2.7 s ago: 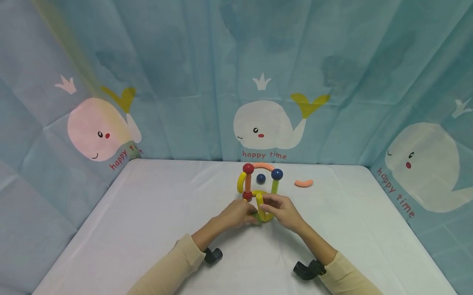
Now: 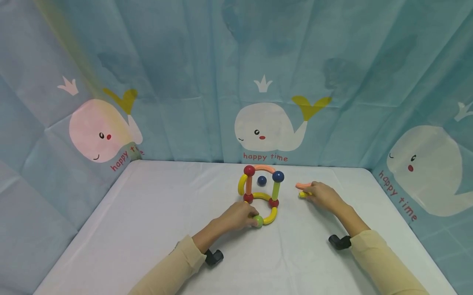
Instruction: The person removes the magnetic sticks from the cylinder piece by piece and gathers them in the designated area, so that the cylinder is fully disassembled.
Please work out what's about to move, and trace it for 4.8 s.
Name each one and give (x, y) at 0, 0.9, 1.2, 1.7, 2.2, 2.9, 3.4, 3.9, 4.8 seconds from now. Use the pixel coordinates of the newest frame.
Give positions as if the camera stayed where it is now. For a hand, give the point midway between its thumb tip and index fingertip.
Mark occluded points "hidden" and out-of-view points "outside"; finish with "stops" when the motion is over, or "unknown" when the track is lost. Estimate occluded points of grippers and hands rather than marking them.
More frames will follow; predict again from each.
yellow straight magnetic stick: (306, 194) (308, 197) (309, 198) (308, 197) (321, 194) stops
left hand: (255, 224) (255, 224) (254, 223) (254, 224) (255, 224) (258, 209) (238, 182) (239, 185) (234, 185)
right hand: (301, 196) (302, 199) (302, 199) (302, 199) (300, 191) (287, 166) (259, 166) (244, 172) (244, 173)

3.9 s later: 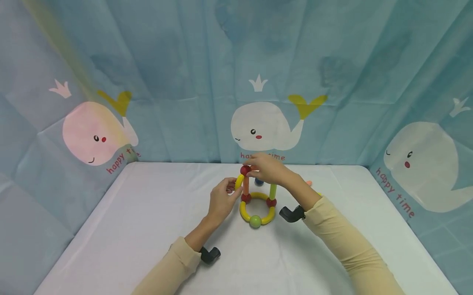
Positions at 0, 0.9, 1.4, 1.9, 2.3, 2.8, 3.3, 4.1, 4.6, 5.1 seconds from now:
yellow curved magnetic stick: (239, 182) (235, 184) (214, 186) (185, 193) (171, 201) (169, 206) stops
left hand: (236, 185) (231, 185) (210, 187) (178, 195) (163, 202) (160, 207) (167, 194) (241, 169) stops

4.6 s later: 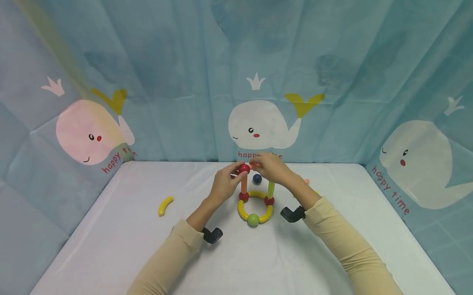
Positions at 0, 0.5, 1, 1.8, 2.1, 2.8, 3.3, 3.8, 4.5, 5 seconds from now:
orange curved magnetic stick: (256, 166) (256, 166) (259, 168) (258, 171) (258, 171) (267, 175) (267, 175) (264, 177) (265, 183) (264, 189)
left hand: (241, 169) (241, 169) (242, 169) (242, 169) (242, 169) (239, 168) (251, 179) (260, 182) (263, 183) (264, 185)
right hand: (245, 169) (246, 169) (249, 173) (247, 173) (248, 173) (262, 172) (264, 178) stops

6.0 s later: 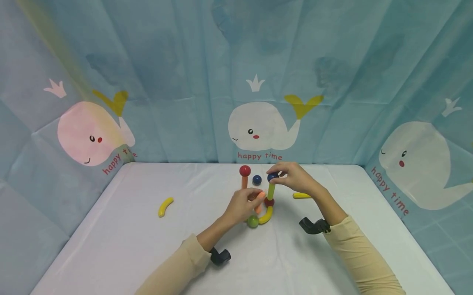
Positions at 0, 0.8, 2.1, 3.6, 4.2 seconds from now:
orange curved magnetic stick: (259, 202) (210, 199) (178, 204) stops
left hand: (260, 196) (209, 195) (178, 201) (177, 195) (207, 186)
right hand: (264, 180) (266, 179) (265, 178) (266, 177) (266, 167)

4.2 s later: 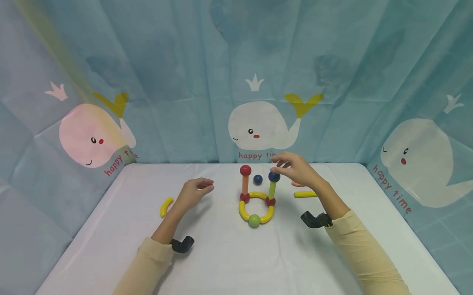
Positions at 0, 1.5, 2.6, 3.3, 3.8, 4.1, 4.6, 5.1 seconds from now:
red magnetic ball: (245, 170) (247, 170) (247, 174) (258, 157) (280, 150) (283, 155) (278, 167) (268, 178)
left hand: (208, 186) (244, 181) stops
right hand: (267, 167) (238, 175) (238, 178) (252, 160) (274, 151) (277, 154) (272, 168) (263, 177)

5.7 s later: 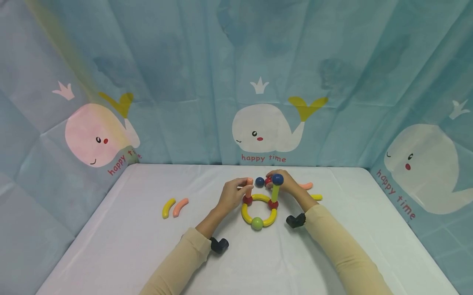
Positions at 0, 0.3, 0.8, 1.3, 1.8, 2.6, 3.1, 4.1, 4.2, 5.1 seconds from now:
blue magnetic ball: (278, 179) (278, 179) (278, 179) (278, 179) (278, 179) (277, 178) (277, 178) (278, 180) (278, 180) (285, 168)
left hand: (248, 184) (248, 184) (247, 183) (245, 184) (246, 179) (274, 192) stops
right hand: (262, 182) (263, 182) (266, 179) (273, 171) (276, 169) (271, 180) (271, 180) (272, 181) (272, 181) (283, 167)

